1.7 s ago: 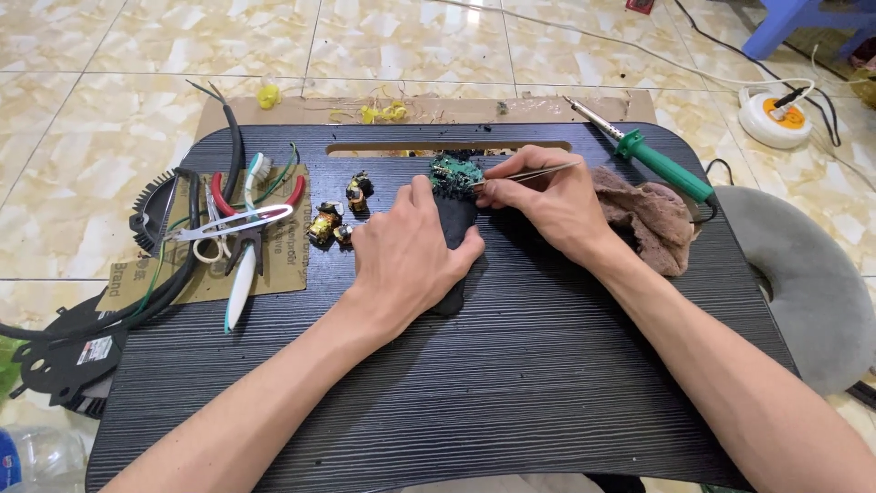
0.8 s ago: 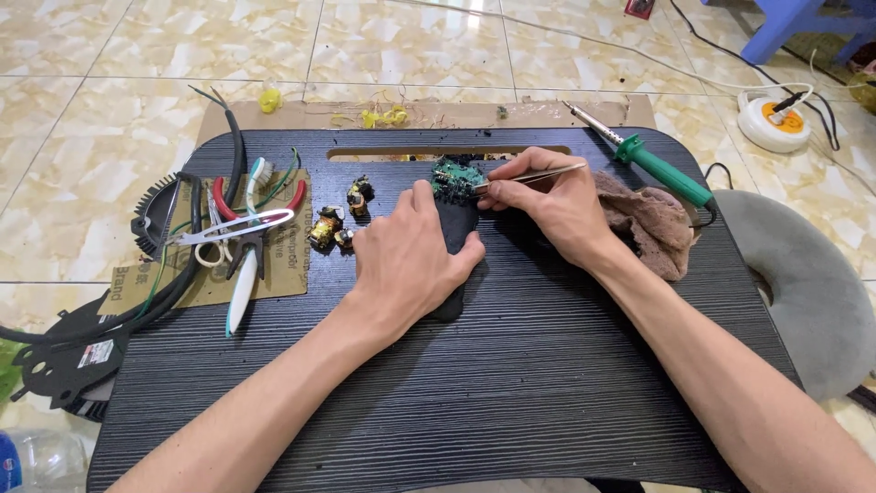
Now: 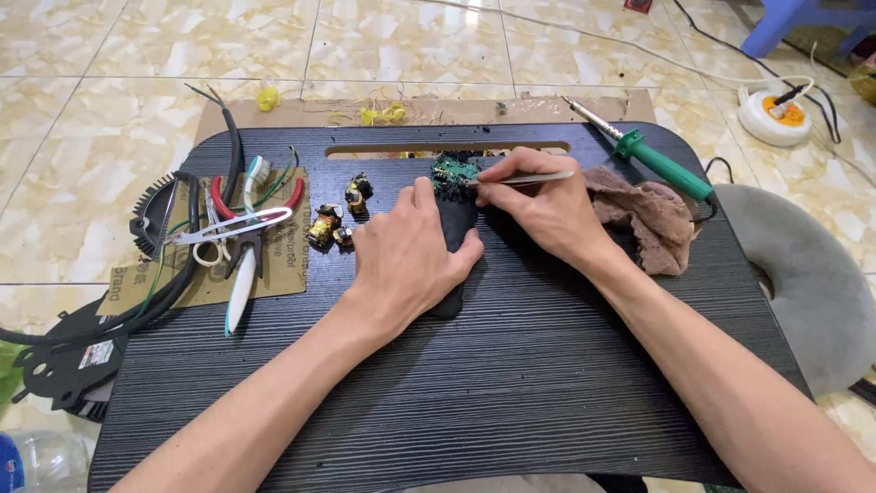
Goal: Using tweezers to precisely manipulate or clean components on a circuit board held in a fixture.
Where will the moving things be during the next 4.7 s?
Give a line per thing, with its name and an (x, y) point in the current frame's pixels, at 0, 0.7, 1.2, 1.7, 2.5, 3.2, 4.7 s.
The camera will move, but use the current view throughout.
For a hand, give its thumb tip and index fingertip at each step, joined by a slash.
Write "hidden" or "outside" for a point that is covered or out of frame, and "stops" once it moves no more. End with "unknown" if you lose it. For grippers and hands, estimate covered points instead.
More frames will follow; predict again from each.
metal tweezers: (521, 179) (518, 175) (523, 169) (527, 166) (527, 156) (525, 159) (523, 163)
right hand: (473, 190)/(473, 175) (472, 190)/(470, 176) (476, 185)/(477, 168) (484, 178)/(483, 165) (487, 170)/(486, 160) (481, 167)/(479, 156) (480, 168)/(483, 159)

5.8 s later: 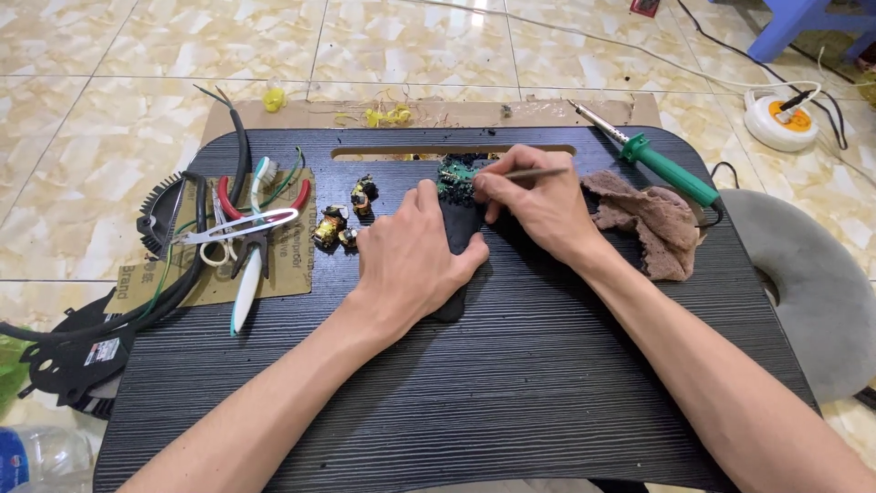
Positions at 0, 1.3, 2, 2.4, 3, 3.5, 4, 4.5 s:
metal tweezers: (520, 175) (517, 180) (520, 174) (518, 182) (520, 182) (521, 185) (536, 176) (540, 172)
left hand: (476, 237)/(433, 210) (477, 239)/(432, 212) (476, 238)/(432, 212) (475, 238)/(431, 211) (476, 240)/(431, 211) (477, 239)/(431, 210) (482, 246)/(426, 208) (479, 220)/(465, 217)
right hand: (478, 182)/(475, 177) (477, 189)/(477, 183) (479, 181)/(478, 178) (476, 188)/(477, 187) (479, 190)/(478, 186) (478, 191)/(475, 185) (498, 175)/(497, 171) (499, 177)/(501, 168)

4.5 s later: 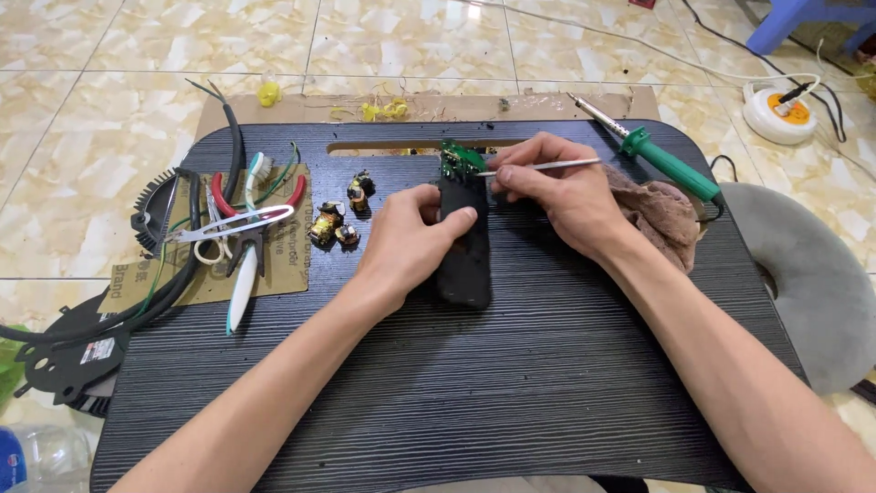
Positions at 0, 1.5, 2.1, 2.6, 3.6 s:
green circuit board in black casing: (463, 225) (446, 215) (450, 221) (455, 215) (457, 216)
left hand: (477, 216)/(463, 213) (459, 195)/(467, 188) (462, 204)/(472, 194) (465, 200)/(473, 187) (466, 201)/(474, 184)
right hand: (497, 173)/(500, 163) (503, 183)/(503, 166) (512, 166)/(517, 155) (498, 184)/(505, 167) (502, 172)/(511, 170)

